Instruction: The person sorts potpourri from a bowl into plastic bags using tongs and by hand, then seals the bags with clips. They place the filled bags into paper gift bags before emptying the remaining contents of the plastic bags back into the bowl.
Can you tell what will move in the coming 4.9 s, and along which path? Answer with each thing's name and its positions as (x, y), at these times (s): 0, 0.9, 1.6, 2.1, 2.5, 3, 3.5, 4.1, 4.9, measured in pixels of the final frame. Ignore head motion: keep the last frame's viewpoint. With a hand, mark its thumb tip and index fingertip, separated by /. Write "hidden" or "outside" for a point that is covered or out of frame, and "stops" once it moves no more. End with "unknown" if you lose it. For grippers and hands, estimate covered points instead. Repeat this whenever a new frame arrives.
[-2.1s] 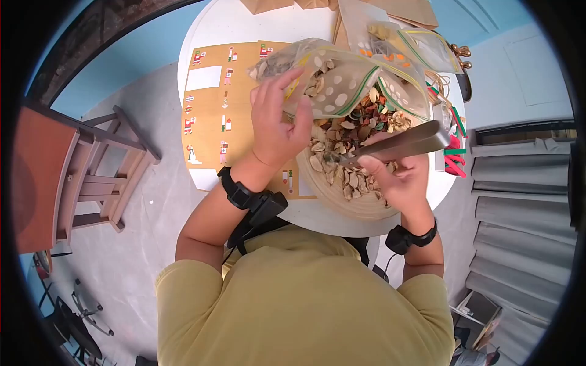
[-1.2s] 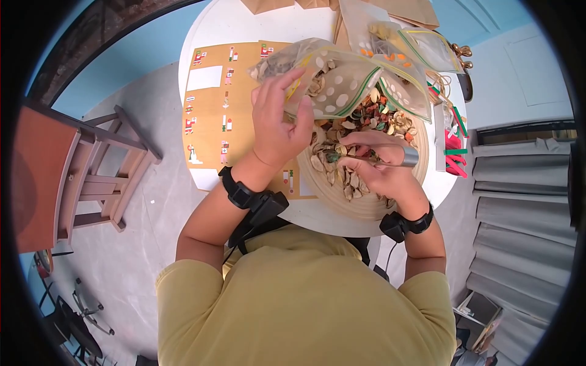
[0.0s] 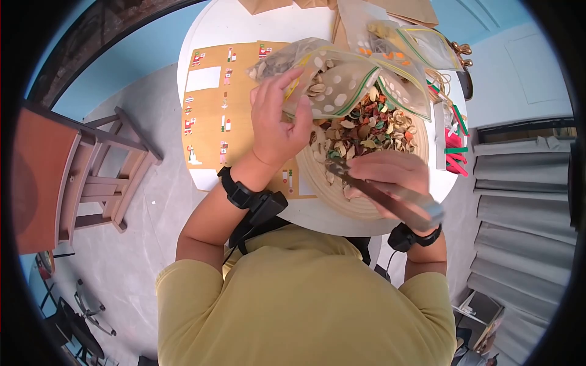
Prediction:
metal tongs: (385, 192) (399, 156) (382, 161) (392, 158) (421, 132) (368, 174) (364, 180) (362, 177) (427, 117)
right hand: (355, 190)/(357, 173) (366, 162)/(377, 148) (350, 176)/(363, 159) (359, 172)/(368, 153) (377, 138)/(391, 116) (346, 171)/(347, 152) (367, 170)/(340, 157) (364, 167)/(341, 157) (388, 128)/(398, 105)

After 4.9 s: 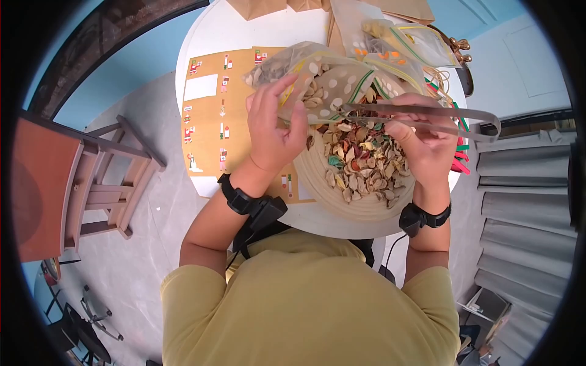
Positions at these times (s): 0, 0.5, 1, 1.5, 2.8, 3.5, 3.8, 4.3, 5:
metal tongs: (421, 118) (399, 145) (383, 150) (399, 140) (407, 165) (408, 185) (398, 184) (406, 196) (444, 137)
right hand: (382, 130)/(391, 107) (369, 169)/(375, 158) (356, 164)/(363, 153) (369, 153)/(373, 143) (367, 163)/(375, 141) (373, 194)/(386, 179) (370, 184)/(382, 171) (380, 207)/(390, 187) (399, 145)/(417, 125)

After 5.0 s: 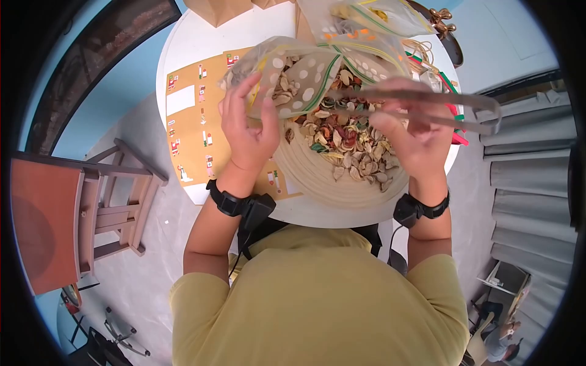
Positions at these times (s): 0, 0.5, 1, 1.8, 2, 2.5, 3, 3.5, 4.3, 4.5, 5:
metal tongs: (418, 105) (380, 167) (382, 145) (410, 110) (415, 146) (407, 193) (394, 195) (398, 187) (398, 185) (380, 189) (405, 166)
right hand: (368, 123)/(384, 98) (358, 185)/(357, 165) (354, 167)/(355, 145) (355, 126)/(362, 100) (376, 163)/(394, 150) (397, 190)/(391, 175) (395, 186)/(377, 178) (386, 183)/(379, 174) (376, 184)/(373, 167) (372, 190)/(362, 177) (373, 163)/(373, 144)

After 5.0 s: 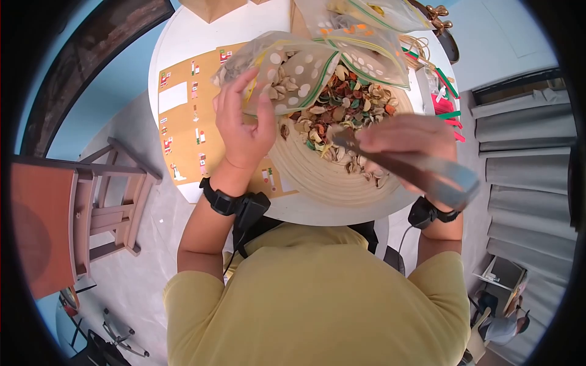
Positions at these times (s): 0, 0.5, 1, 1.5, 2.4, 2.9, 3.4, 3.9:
metal tongs: (403, 163) (381, 170) (394, 158) (376, 165) (419, 99) (369, 143) (397, 116) (424, 133)
right hand: (370, 159)/(370, 140) (370, 171)/(357, 154) (374, 154)/(364, 141) (361, 176)/(353, 149) (368, 114)/(377, 99) (341, 161)/(348, 140) (362, 138)/(369, 123) (395, 148)/(401, 139)

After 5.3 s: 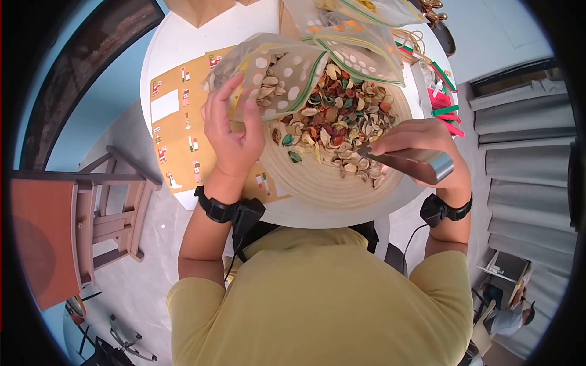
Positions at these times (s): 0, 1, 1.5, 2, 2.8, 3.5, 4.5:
metal tongs: (407, 160) (411, 135) (426, 104) (425, 152) (422, 155) (445, 180) (428, 91)
polka-dot zip bag of beige potpourri: (266, 76) (265, 76) (265, 76) (279, 73) (285, 61) (293, 80) (279, 80)
right hand: (386, 170)/(381, 150) (376, 155)/(385, 130) (396, 118)/(405, 102) (440, 155)/(427, 143) (434, 153)/(424, 144) (420, 190)/(434, 169) (402, 101)/(409, 76)

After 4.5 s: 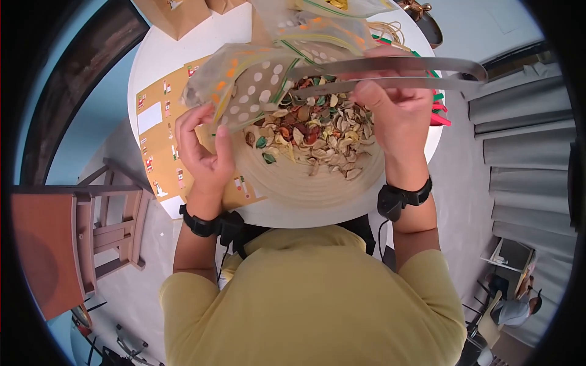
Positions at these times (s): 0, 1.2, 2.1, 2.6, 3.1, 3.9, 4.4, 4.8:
metal tongs: (388, 75) (367, 71) (378, 113) (369, 154) (364, 134) (357, 87) (380, 146) (379, 141)
right hand: (359, 90)/(367, 63) (330, 94)/(341, 66) (346, 132)/(356, 114) (343, 175)/(345, 155) (338, 161)/(346, 139) (316, 108)/(323, 83) (356, 162)/(369, 145) (358, 157)/(372, 136)

